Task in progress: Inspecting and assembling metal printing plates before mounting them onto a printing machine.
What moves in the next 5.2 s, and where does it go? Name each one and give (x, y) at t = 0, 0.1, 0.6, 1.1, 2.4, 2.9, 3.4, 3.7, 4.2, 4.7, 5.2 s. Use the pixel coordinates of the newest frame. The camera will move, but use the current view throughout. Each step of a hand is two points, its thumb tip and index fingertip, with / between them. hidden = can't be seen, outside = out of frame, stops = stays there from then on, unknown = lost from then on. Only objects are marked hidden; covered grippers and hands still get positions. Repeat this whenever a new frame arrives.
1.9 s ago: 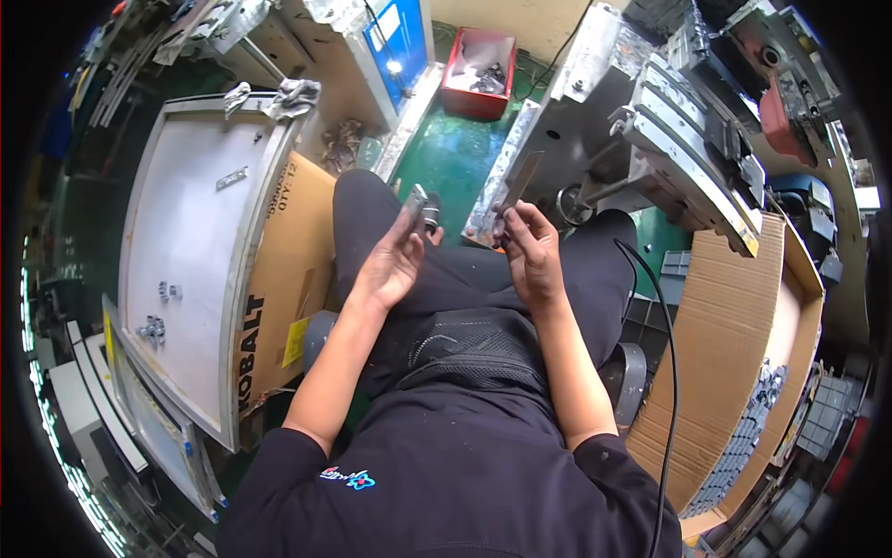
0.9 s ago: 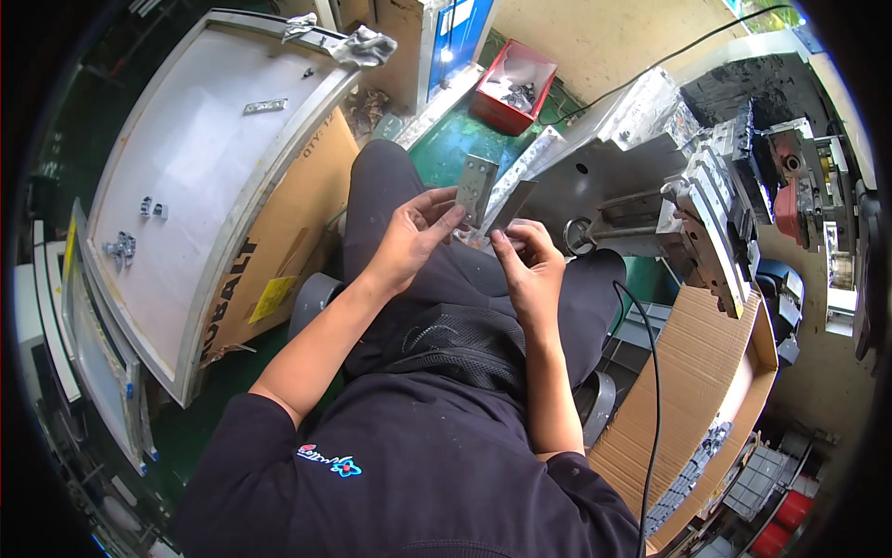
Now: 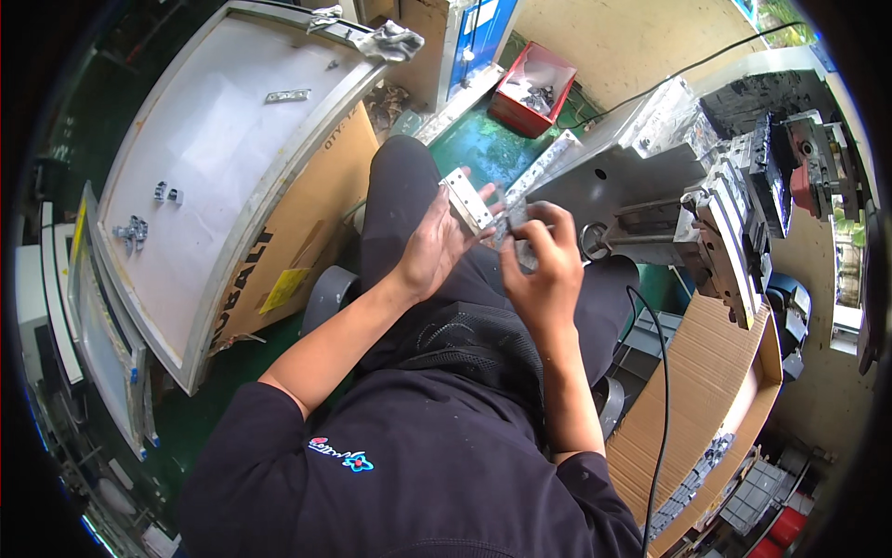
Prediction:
metal clamp block with holes: (467, 199) (467, 199) (465, 195) (475, 199) (484, 201) (483, 199) (480, 199) (479, 199) (479, 198) (483, 204) (493, 203)
thin dark steel blade: (513, 218) (499, 219) (455, 204) (462, 208) (468, 211) (469, 209) (467, 210) (465, 209) (465, 207) (466, 211) (477, 210)
left hand: (439, 186)/(471, 172) (439, 190)/(468, 171) (454, 201)/(462, 171) (463, 207)/(473, 174) (473, 210)/(481, 171) (476, 211)/(479, 168) (474, 209)/(479, 169) (469, 209)/(478, 171) (472, 205)/(486, 184) (475, 210)/(490, 191) (491, 230)/(497, 191)
right hand: (513, 239)/(524, 234) (495, 240)/(505, 235) (485, 241)/(490, 227) (487, 243)/(499, 231) (497, 238)/(498, 236) (499, 236)/(497, 234) (495, 238)/(495, 239) (494, 239)/(493, 241) (495, 237)/(495, 238) (489, 238)/(490, 237) (503, 241)/(493, 236)

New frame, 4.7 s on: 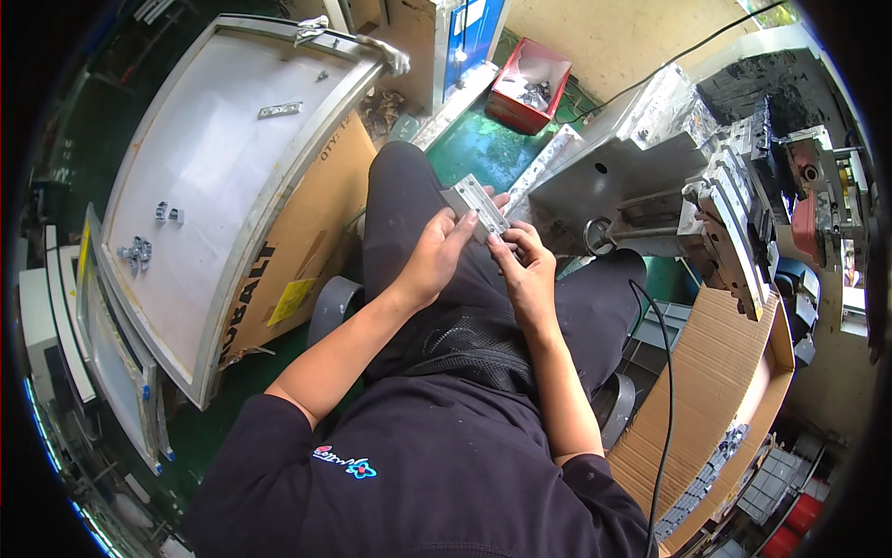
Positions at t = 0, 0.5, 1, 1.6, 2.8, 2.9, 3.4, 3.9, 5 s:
metal clamp block with holes: (482, 206) (492, 205) (562, 184) (761, 361) (514, 213) (510, 212) (511, 213) (510, 212) (712, 325)
thin dark steel blade: (466, 215) (476, 213) (558, 218) (749, 387) (498, 224) (493, 223) (495, 224) (495, 223) (704, 356)
left hand: (474, 213)/(488, 193) (491, 233)/(495, 192) (468, 204)/(488, 183) (442, 194)/(468, 178) (488, 228)/(504, 222) (485, 224)/(501, 224) (484, 222)/(500, 221) (483, 221)/(499, 222) (465, 216)/(493, 214)
right hand: (491, 240)/(491, 239) (504, 243)/(495, 238) (559, 247)/(539, 231) (718, 374)/(719, 363) (524, 249)/(526, 245) (519, 250)/(523, 246) (520, 252)/(523, 248) (521, 249)/(524, 247) (675, 341)/(668, 349)

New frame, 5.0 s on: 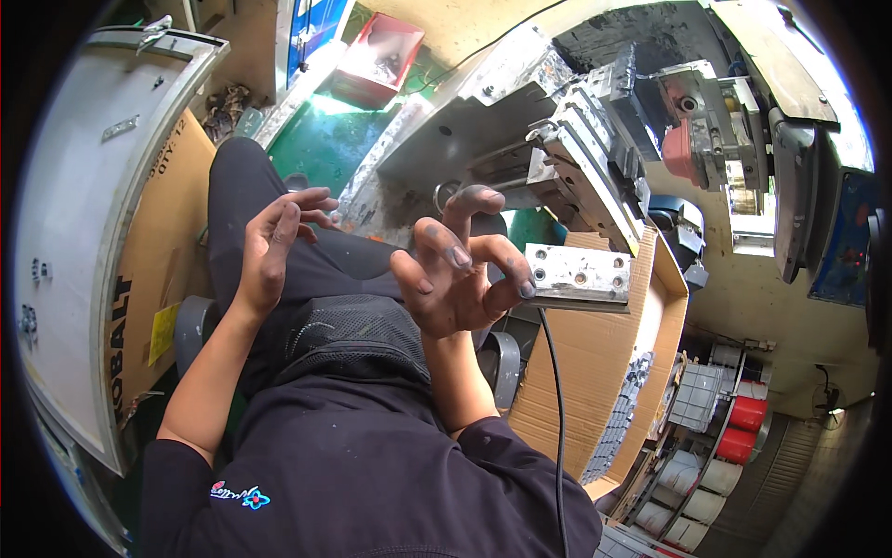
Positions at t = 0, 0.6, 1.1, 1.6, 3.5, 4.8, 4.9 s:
metal clamp block with holes: (578, 271) (568, 281) (549, 280) (536, 270) (519, 259) (340, 189) (331, 191)
thin dark steel blade: (576, 304) (564, 318) (547, 317) (536, 307) (520, 296) (324, 207) (315, 208)
left hand: (290, 204)/(323, 196) (290, 203)/(322, 198) (295, 206)/(325, 198) (295, 206)/(327, 197) (295, 205)/(326, 198) (328, 225)/(337, 199) (320, 215)/(330, 202)
right hand: (537, 294)/(531, 304) (528, 288)/(508, 317) (516, 287)/(481, 314) (512, 317)/(465, 301) (487, 303)/(453, 294) (362, 226)/(368, 217) (353, 227)/(361, 218)

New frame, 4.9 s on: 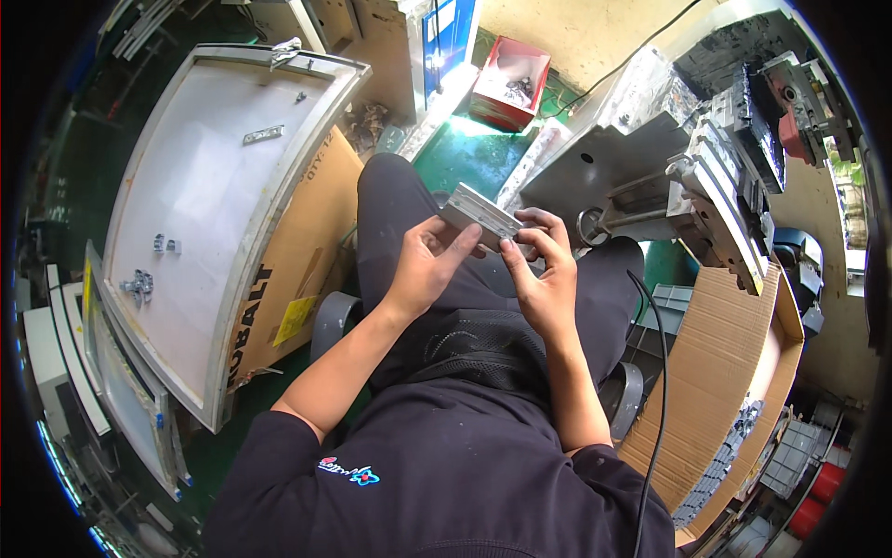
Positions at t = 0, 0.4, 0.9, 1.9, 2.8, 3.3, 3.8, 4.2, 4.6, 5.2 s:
metal clamp block with holes: (486, 212) (479, 210) (480, 209) (489, 203) (474, 185) (418, 181) (423, 190) (480, 209) (476, 214) (483, 211)
thin dark steel blade: (471, 226) (464, 224) (465, 223) (476, 218) (468, 198) (413, 196) (417, 206) (467, 220) stops
narrow metal strip with holes: (263, 134) (263, 134) (263, 134) (263, 134) (263, 134) (272, 132) (415, 182) (489, 213) (482, 218) (476, 217)
left hand: (476, 233)/(485, 222) (468, 223)/(478, 221) (467, 224)/(479, 222) (477, 216)/(485, 211) (469, 198)/(481, 194) (415, 192)/(429, 200) (422, 204)/(434, 205) (477, 223)/(485, 222) (475, 230)/(483, 228) (478, 234)/(485, 230)
right hand: (506, 248)/(514, 240) (498, 251)/(507, 238) (497, 252)/(505, 239) (519, 142)/(522, 121) (296, 111)/(293, 102) (293, 130)/(302, 116) (453, 197)/(454, 178) (508, 237)/(519, 218) (502, 249)/(512, 230) (497, 248)/(509, 232)

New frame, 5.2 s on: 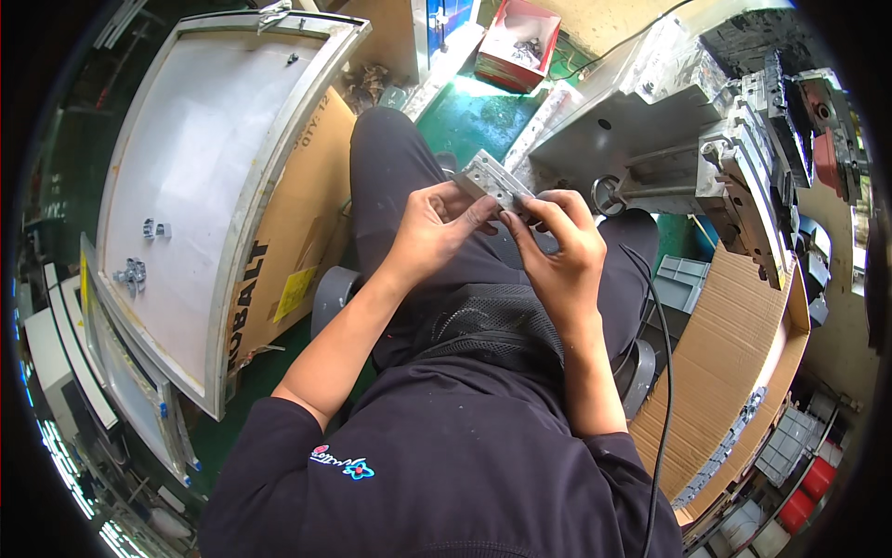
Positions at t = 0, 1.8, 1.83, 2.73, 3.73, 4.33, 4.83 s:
metal clamp block with holes: (499, 179) (499, 177) (499, 177) (504, 178) (508, 192) (513, 206) (528, 239)
thin dark steel blade: (474, 188) (466, 186) (466, 186) (480, 191) (489, 200) (490, 208) (507, 239)
narrow metal strip with holes: (493, 186) (491, 183) (491, 183) (494, 184) (508, 185) (528, 213) (551, 217)
left hand: (494, 203)/(500, 198) (489, 198)/(494, 196) (489, 198)/(494, 196) (498, 210)/(503, 192) (500, 214)/(509, 195) (497, 226)/(509, 213) (514, 253)/(524, 242)
right hand: (514, 219)/(529, 202) (516, 216)/(529, 202) (516, 217)/(529, 202) (522, 223)/(536, 197) (538, 208)/(543, 194) (580, 197)/(573, 180) (568, 193)/(577, 172)

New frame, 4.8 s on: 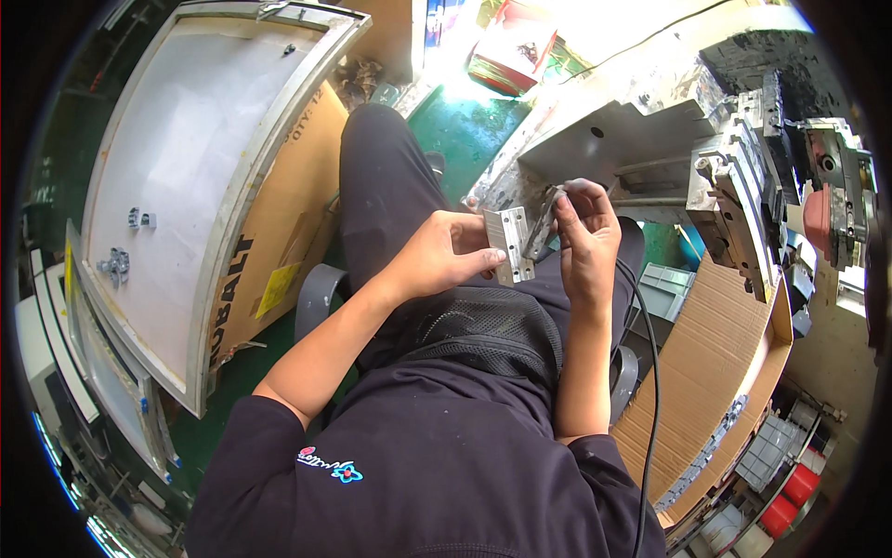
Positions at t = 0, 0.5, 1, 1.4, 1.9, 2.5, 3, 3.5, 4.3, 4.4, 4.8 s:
metal clamp block with holes: (517, 244) (508, 246) (513, 250) (516, 257) (518, 263) (519, 263) (517, 263) (516, 265) (520, 262) (517, 251) (509, 227)
thin dark steel blade: (496, 243) (492, 242) (491, 246) (492, 250) (494, 255) (495, 256) (492, 254) (492, 255) (495, 254) (493, 247) (484, 227)
narrow metal strip with holes: (542, 223) (511, 237) (512, 251) (517, 256) (516, 263) (516, 263) (513, 263) (513, 264) (515, 263) (513, 252) (505, 230)
left hand: (503, 257)/(513, 246) (497, 254)/(509, 242) (498, 260)/(508, 251) (498, 267)/(510, 251) (504, 273)/(514, 256) (505, 274)/(515, 257) (500, 273)/(508, 259) (499, 275)/(509, 260) (502, 278)/(512, 259) (501, 271)/(511, 251) (494, 246)/(504, 226)
right hand: (559, 200)/(569, 180) (507, 223)/(514, 201) (529, 306)/(524, 208) (530, 305)/(531, 212) (525, 316)/(530, 222) (525, 316)/(531, 224) (520, 316)/(529, 225) (522, 317)/(529, 226) (528, 314)/(537, 222) (534, 278)/(548, 210) (529, 246)/(532, 210)

